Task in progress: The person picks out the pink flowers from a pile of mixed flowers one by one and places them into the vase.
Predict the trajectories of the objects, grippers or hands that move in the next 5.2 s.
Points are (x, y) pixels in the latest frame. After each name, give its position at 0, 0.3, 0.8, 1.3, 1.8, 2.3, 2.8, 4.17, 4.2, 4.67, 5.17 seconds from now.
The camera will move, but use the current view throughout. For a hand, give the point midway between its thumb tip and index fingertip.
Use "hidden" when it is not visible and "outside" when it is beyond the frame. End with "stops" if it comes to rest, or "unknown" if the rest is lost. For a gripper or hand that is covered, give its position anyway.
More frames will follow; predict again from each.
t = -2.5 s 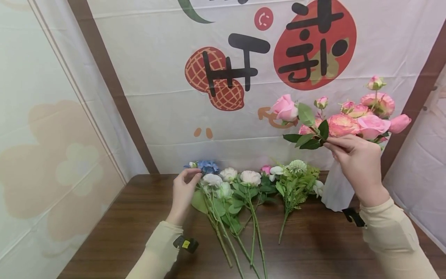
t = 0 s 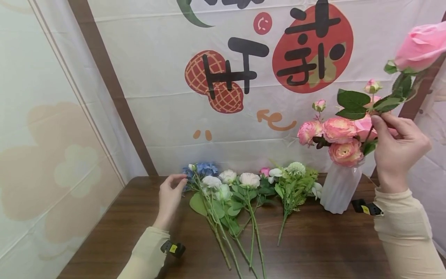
light pink rose: (420, 51) (429, 52) (414, 61) (414, 67) (410, 74) (398, 81) (393, 85) (402, 98) (401, 98) (401, 110) (389, 114)
left hand: (177, 178) (176, 178) (175, 179) (170, 183) (165, 186) (161, 188) (156, 190) (150, 191) stops
right hand: (368, 114) (371, 116) (367, 122) (366, 126) (363, 129) (361, 134) (359, 135) (375, 121) (375, 121) (373, 132) (366, 133)

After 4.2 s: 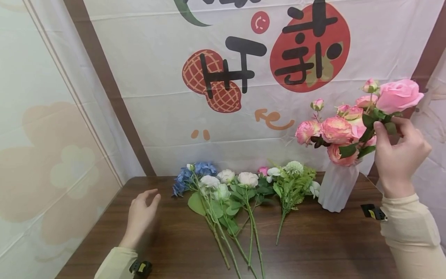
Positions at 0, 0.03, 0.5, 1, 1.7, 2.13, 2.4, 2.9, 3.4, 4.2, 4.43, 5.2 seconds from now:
light pink rose: (398, 97) (398, 97) (397, 109) (385, 113) (375, 109) (372, 118) (369, 122) (367, 129) (366, 131) (373, 127) stops
right hand: (372, 120) (372, 120) (370, 131) (363, 132) (360, 133) (355, 137) (355, 140) (352, 145) (351, 147) (368, 145) (354, 148) (297, 162)

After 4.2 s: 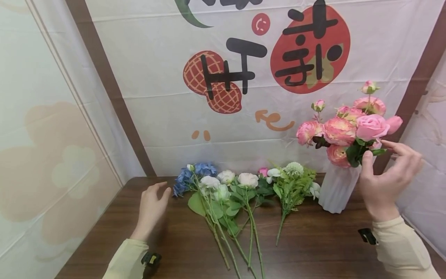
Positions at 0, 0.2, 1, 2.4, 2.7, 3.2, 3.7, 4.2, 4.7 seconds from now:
left hand: (159, 185) (167, 182) (191, 174) (241, 178) (246, 180) (251, 183) (251, 182) (250, 184) (246, 182)
right hand: (368, 145) (354, 148) (297, 162) (274, 175) (272, 176) (270, 177) (272, 176) stops

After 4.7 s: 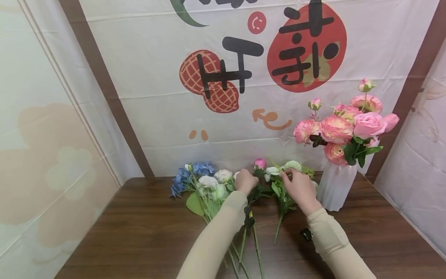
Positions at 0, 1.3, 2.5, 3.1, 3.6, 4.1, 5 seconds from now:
magenta rose: (260, 164) (249, 141) (241, 134) (231, 139) (225, 141) (226, 143) (249, 132)
left hand: (244, 181) (242, 162) (241, 157) (239, 157) (236, 156) (237, 157) (201, 166)
right hand: (273, 173) (276, 172) (256, 164) (247, 166) (245, 170) (249, 169) (267, 163)

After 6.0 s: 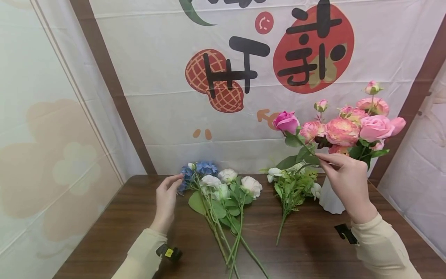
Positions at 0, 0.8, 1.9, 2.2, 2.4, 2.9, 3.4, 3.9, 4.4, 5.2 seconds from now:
magenta rose: (287, 122) (318, 98) (343, 71) (340, 69) (339, 67) (335, 78) (363, 76) (389, 76) (410, 61) (437, 86)
left hand: (172, 177) (163, 179) (159, 180) stops
right hand: (308, 156) (332, 139) (346, 126) (347, 124) (348, 121) (348, 126) (357, 127) (362, 127) (363, 119) (373, 122)

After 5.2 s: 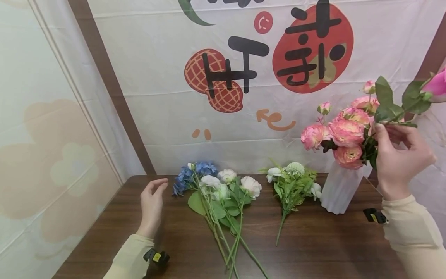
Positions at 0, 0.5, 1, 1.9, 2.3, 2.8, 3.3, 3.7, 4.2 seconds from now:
magenta rose: (437, 86) (439, 70) (416, 63) (399, 59) (413, 63) (401, 104) (399, 113) (402, 110) (404, 110)
left hand: (157, 180) (158, 181) (158, 181) (157, 181) (157, 180) (156, 180) (155, 185) (153, 189) (148, 191)
right hand: (373, 122) (375, 123) (371, 122) (372, 115) (367, 121) (358, 139) (357, 143) (357, 140) (368, 130)

